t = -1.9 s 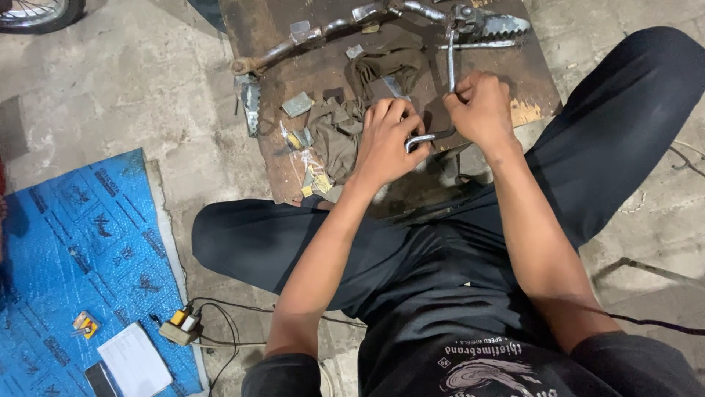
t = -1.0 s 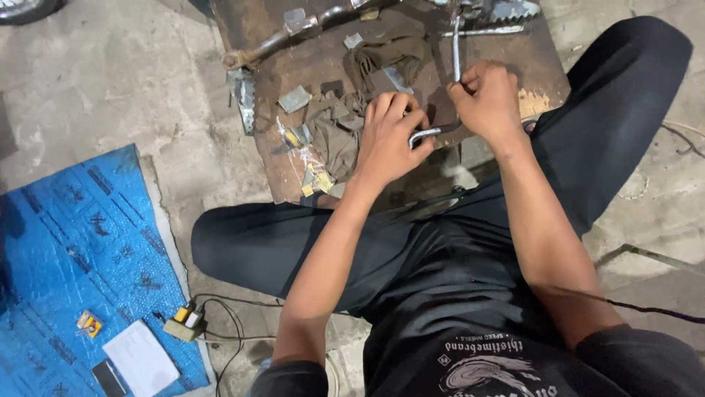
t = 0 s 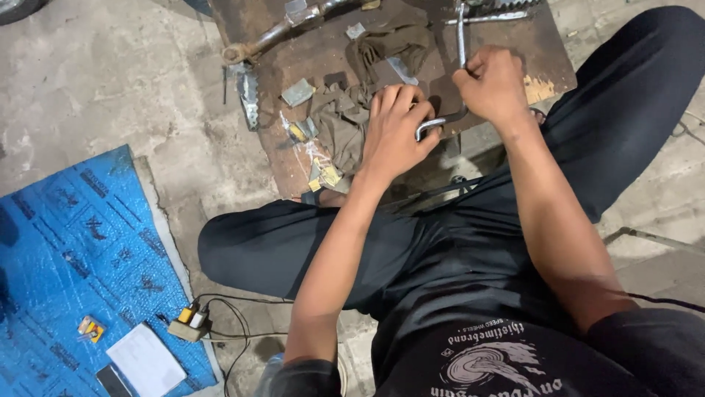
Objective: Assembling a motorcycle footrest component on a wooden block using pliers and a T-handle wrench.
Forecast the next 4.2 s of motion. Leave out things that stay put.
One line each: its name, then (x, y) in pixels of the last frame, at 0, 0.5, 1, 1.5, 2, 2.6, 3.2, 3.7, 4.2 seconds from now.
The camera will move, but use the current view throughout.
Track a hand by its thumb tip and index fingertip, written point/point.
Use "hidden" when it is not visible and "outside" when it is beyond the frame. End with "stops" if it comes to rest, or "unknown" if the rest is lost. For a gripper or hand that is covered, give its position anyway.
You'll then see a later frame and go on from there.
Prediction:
metal motorcycle footrest assembly with bent rod: (342, 3) (342, 2) (339, 7) (310, 17) (335, 10) (339, 3) (341, 10) outside outside
left hand: (434, 130)/(426, 117) (433, 132)/(427, 115) (433, 133)/(427, 117) (433, 136)/(426, 118) (433, 134)/(426, 117) (434, 134)/(426, 118) (429, 136)/(420, 122) (429, 123)/(418, 119) (432, 104)/(415, 105)
right hand: (462, 73)/(471, 77) (462, 75)/(472, 78) (465, 75)/(473, 80) (465, 75)/(475, 80) (465, 74)/(475, 80) (462, 76)/(472, 80) (456, 80)/(459, 92) (450, 72)/(450, 82) (450, 76)/(448, 73)

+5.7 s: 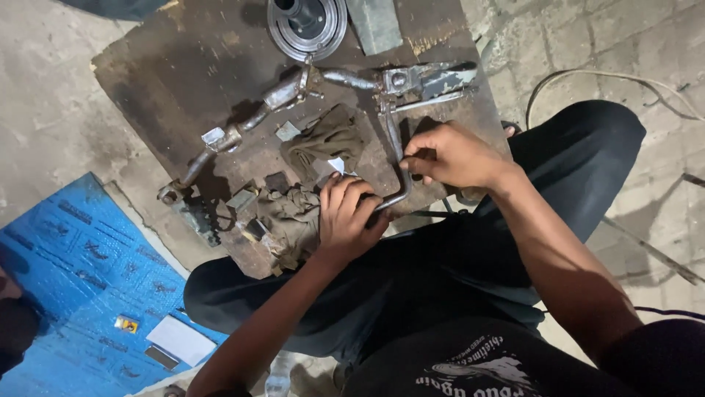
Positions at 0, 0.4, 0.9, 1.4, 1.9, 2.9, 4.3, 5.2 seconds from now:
metal motorcycle footrest assembly with bent rod: (317, 76) (311, 78) (311, 83) (323, 110) (349, 138) (336, 175) (322, 149) (331, 150)
small dark piece of sandpaper: (412, 161) (411, 162) (407, 163) (413, 172) (432, 169) (431, 184) hidden (432, 174)
left hand: (393, 206)/(380, 201) (393, 206)/(380, 203) (389, 211)/(378, 209) (401, 230)/(389, 225) (416, 236)/(404, 231) (413, 250)/(403, 247) (405, 230)/(394, 224) (410, 231)/(397, 225)
right hand: (410, 167)/(410, 169) (409, 172)/(407, 170) (406, 171)/(410, 175) (409, 178)/(414, 174) (427, 172)/(431, 163) (425, 191)/(428, 170) (423, 180)/(426, 177) (426, 177)/(426, 170)

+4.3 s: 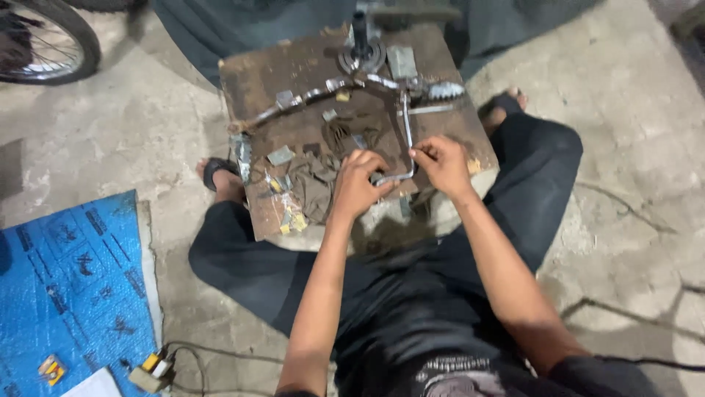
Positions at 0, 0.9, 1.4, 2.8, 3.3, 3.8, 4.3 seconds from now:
small dark piece of sandpaper: hidden (419, 148) (419, 148) (408, 171) (412, 171) hidden hidden
left hand: (392, 181)/(385, 172) (396, 180)/(387, 170) (396, 180)/(388, 170) (390, 170)/(387, 170) (389, 166)/(387, 168) (388, 165)/(387, 167) (386, 160)/(388, 162)
right hand: (412, 152)/(414, 148) (415, 150)/(416, 143) (417, 154)/(416, 149) (410, 173)/(407, 168) (409, 171)/(407, 168) (410, 171)/(407, 168) (394, 177)/(393, 174)

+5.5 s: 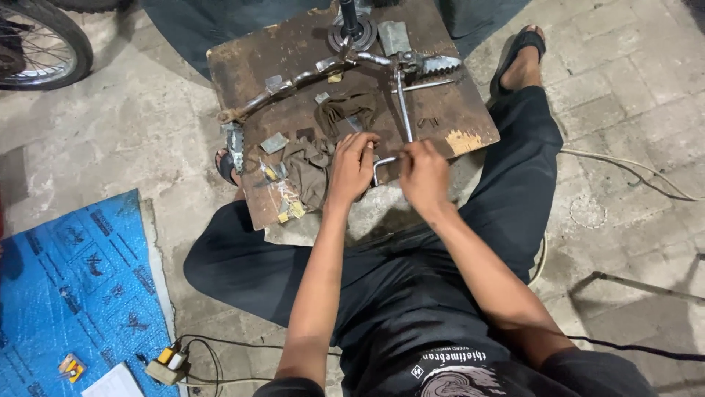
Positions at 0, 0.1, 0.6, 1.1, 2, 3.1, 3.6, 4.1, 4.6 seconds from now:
left hand: (369, 141)/(383, 140) (370, 142)/(383, 140) (372, 146)/(384, 144) (372, 147)/(384, 146) (386, 163)/(386, 160) (384, 162)/(385, 160) (390, 169)/(387, 162) (388, 174)/(382, 168) (385, 178)/(378, 172)
right hand: (403, 156)/(400, 152) (389, 162)/(387, 157) (388, 165)/(385, 161) (399, 160)/(397, 156) (418, 159)/(415, 154) stops

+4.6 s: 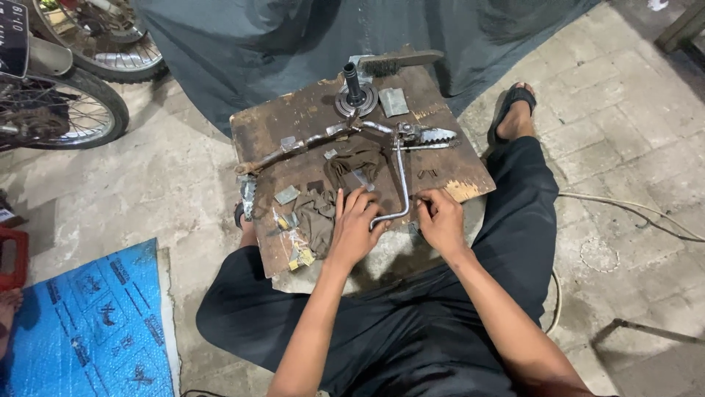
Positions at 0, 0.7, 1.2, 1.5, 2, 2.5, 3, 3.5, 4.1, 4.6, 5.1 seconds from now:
metal motorcycle footrest assembly with bent rod: (352, 126) (355, 125) (354, 123) (354, 124) (353, 124) (352, 129) (353, 131) (358, 132) (358, 135) stops
small dark piece of sandpaper: (419, 200) (412, 180) (408, 178) hidden hidden hidden hidden hidden hidden hidden hidden
left hand: (388, 222)/(381, 216) (390, 224)/(381, 218) (389, 223)/(379, 216) (389, 223)/(379, 217) (376, 215)/(371, 212) (266, 205)/(236, 191) (255, 205)/(232, 182) (238, 190)/(227, 177) (258, 192)/(246, 181) (278, 199)/(247, 177) (277, 193)/(243, 170)
right hand: (421, 202)/(418, 196) (413, 182)/(410, 177) (407, 183)/(407, 178) (402, 179)/(404, 173) (417, 185)/(414, 182) (397, 182)/(407, 185) (396, 186)/(407, 201) (395, 173)/(404, 184) (402, 165)/(407, 176) (397, 202)/(406, 204) (394, 206)/(396, 199)

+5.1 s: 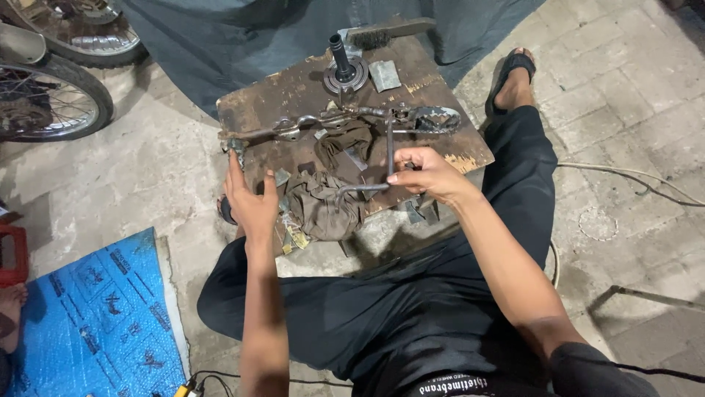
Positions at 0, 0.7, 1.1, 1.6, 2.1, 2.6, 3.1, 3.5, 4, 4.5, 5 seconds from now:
metal motorcycle footrest assembly with bent rod: (349, 112) (352, 112) (350, 110) (348, 109) (349, 107) (349, 108) (352, 107) (358, 102) (359, 101) (360, 104) (366, 106)
small dark piece of sandpaper: hidden hidden hidden (406, 196) (407, 193) (406, 191) (409, 176) (421, 150) hidden hidden hidden
left hand: (268, 172)/(231, 150) (276, 177)/(245, 157) (282, 179)/(255, 165) (388, 216)/(380, 208) (376, 218)/(369, 211) (374, 218)/(368, 211) (365, 199)/(360, 192) (361, 141)/(355, 138) (359, 127)/(354, 114) (359, 122)/(351, 112) (372, 111)/(356, 110)
right hand: (387, 180)/(389, 172) (384, 203)/(389, 198) (422, 185)/(407, 179) (413, 192)/(399, 185) (409, 193)/(408, 179) (403, 198)/(404, 185) (413, 184)/(415, 170) (418, 161)/(423, 129) (414, 132)/(413, 82) (424, 133)/(413, 90) (420, 135)/(414, 91)

